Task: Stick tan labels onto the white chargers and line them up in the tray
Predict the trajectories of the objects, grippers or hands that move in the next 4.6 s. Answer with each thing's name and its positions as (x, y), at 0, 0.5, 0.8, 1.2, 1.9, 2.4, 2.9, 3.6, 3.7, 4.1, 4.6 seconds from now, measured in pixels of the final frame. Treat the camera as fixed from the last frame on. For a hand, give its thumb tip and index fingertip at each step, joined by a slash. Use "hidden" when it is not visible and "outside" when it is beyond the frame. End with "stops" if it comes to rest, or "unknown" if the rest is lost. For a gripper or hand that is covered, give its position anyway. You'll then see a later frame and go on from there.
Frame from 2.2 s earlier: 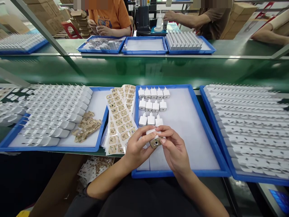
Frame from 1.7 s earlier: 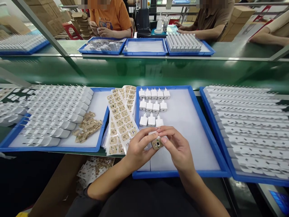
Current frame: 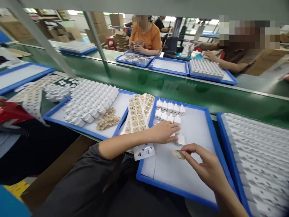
tan label: (178, 154) (110, 112) hidden hidden hidden hidden hidden hidden hidden hidden hidden
white charger: hidden hidden hidden (101, 109) (134, 123) (144, 130) (144, 129) (143, 129) (143, 129) (143, 129) (146, 131)
left hand: (178, 139)/(180, 129) (104, 127)/(110, 128) (102, 123)/(107, 122) (101, 121)/(105, 120) (138, 125)/(139, 121) (148, 133)/(148, 131) (147, 132)/(142, 133) (146, 129)/(141, 132) (146, 129)/(140, 131) (146, 129)/(142, 131) (151, 137)/(151, 127)
right hand: (183, 152)/(182, 153) (114, 111)/(113, 112) (105, 109)/(101, 104) (102, 108)/(103, 108) (144, 136)/(146, 129) (150, 137)/(148, 136) (149, 136)/(147, 135) (147, 138)/(146, 137) (147, 138)/(147, 137) (148, 137)/(147, 139) (165, 153)/(164, 154)

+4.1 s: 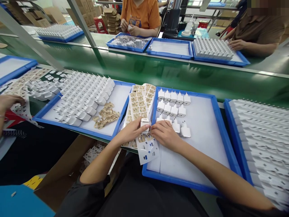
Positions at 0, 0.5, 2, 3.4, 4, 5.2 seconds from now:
white charger: (145, 124) (153, 128) (191, 143) stops
tan label: hidden (166, 155) (180, 143) (177, 142) (176, 149) (174, 152)
left hand: (149, 124)/(144, 126) (156, 134)/(155, 122) (176, 149)/(181, 135) (173, 147)/(176, 137) (175, 146)/(176, 143) (175, 149)/(175, 137)
right hand: (151, 132)/(151, 134) (173, 152)/(173, 153) (187, 141)/(189, 140) (175, 147)/(179, 136) (177, 143)/(180, 140) (179, 160)/(179, 162)

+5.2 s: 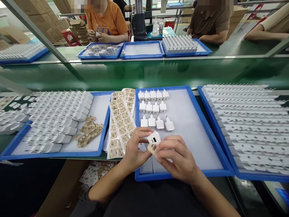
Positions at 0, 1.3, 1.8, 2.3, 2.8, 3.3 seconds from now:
white charger: (154, 139) (174, 112) (139, 117) stops
tan label: (153, 149) (181, 146) (100, 121) hidden hidden hidden
left hand: (157, 146)/(153, 135) (172, 109)/(174, 107) (88, 120)/(97, 113) (88, 116)/(95, 116) (65, 116)/(73, 113) (87, 108)/(78, 105)
right hand: (159, 156)/(156, 158) (185, 143)/(183, 141) (102, 116)/(99, 117) unknown

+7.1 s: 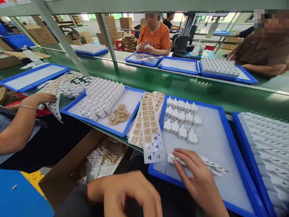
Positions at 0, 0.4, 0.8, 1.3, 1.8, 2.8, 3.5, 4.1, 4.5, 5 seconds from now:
sheet of tan labels: (151, 128) (151, 127) (154, 134) (154, 128) (154, 128) (153, 130) stops
white charger: (172, 159) (172, 158) (172, 158) (172, 158) (172, 158) (175, 159) (177, 149) (179, 155) (179, 153) (178, 159)
tan label: hidden hidden hidden (159, 134) (158, 137) (204, 169) (181, 182) (188, 173) (186, 162) (187, 162)
right hand: (179, 162)/(175, 155) (162, 146)/(159, 135) (161, 138)/(158, 128) (163, 131)/(160, 128) (162, 133)/(160, 133) (213, 172)/(216, 170) (188, 179)/(187, 179) (195, 170)/(196, 171) (193, 159)/(193, 158) (193, 157)/(193, 157)

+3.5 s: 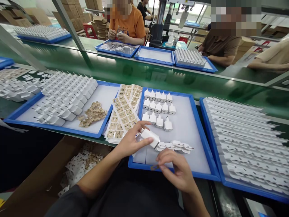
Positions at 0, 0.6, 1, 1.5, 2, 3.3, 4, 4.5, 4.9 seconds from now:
white charger: (150, 138) (152, 144) (152, 142) (150, 148) (150, 148) (152, 146) (150, 146) (150, 146) (169, 133)
tan label: (154, 168) (158, 159) (158, 149) (158, 149) (156, 149) (155, 148) (152, 150) (151, 157) (197, 165)
left hand: (153, 140)/(151, 126) (153, 151)/(155, 137) (153, 152)/(154, 129) (152, 158)/(154, 140) (152, 158)/(155, 140) (152, 154)/(152, 143) (152, 154)/(154, 145) (150, 155)/(152, 140) (165, 135)/(175, 129)
right hand: (161, 163)/(159, 164) (164, 154)/(164, 155) (163, 145)/(163, 144) (163, 143)/(163, 143) (161, 143)/(161, 144) (150, 149)/(154, 143) (155, 145)/(155, 145) (158, 161)/(157, 164) (200, 158)/(201, 159)

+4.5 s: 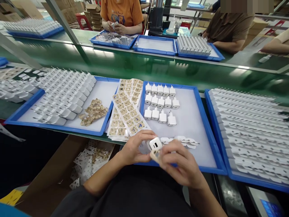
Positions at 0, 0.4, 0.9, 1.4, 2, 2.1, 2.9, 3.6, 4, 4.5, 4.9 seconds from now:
sheet of tan labels: (132, 119) (132, 119) (132, 119) (132, 119) (133, 132) (133, 130) (135, 126) (135, 126) (132, 125) stops
white charger: (154, 144) (174, 129) (186, 122) (181, 119) stops
tan label: (156, 156) (205, 162) (222, 164) (182, 127) (91, 105) hidden hidden hidden hidden hidden hidden
white charger: (164, 142) (164, 142) (164, 142) (164, 142) (164, 142) (164, 142) (164, 142) (164, 142) (164, 142) (161, 127) (161, 137)
tan label: hidden hidden hidden hidden hidden hidden hidden hidden (168, 133) (176, 150) (162, 153)
left hand: (155, 153)/(156, 138) (170, 132)/(181, 125) (181, 122)/(190, 125) (166, 129)/(170, 125) (134, 143)/(140, 137) (133, 140)/(138, 134) (141, 134)/(139, 118) (140, 133)/(139, 118) (160, 149)/(162, 128) (160, 132)/(158, 120) (162, 149)/(164, 131)
right hand: (164, 160)/(163, 163) (209, 155)/(210, 156) (227, 159)/(228, 160) (184, 124)/(183, 119) (97, 106)/(94, 104) (103, 104)/(97, 103) (142, 123)/(138, 121) (140, 122)/(140, 123) (177, 129)/(175, 130) (183, 150)/(185, 151) (169, 151)/(171, 153)

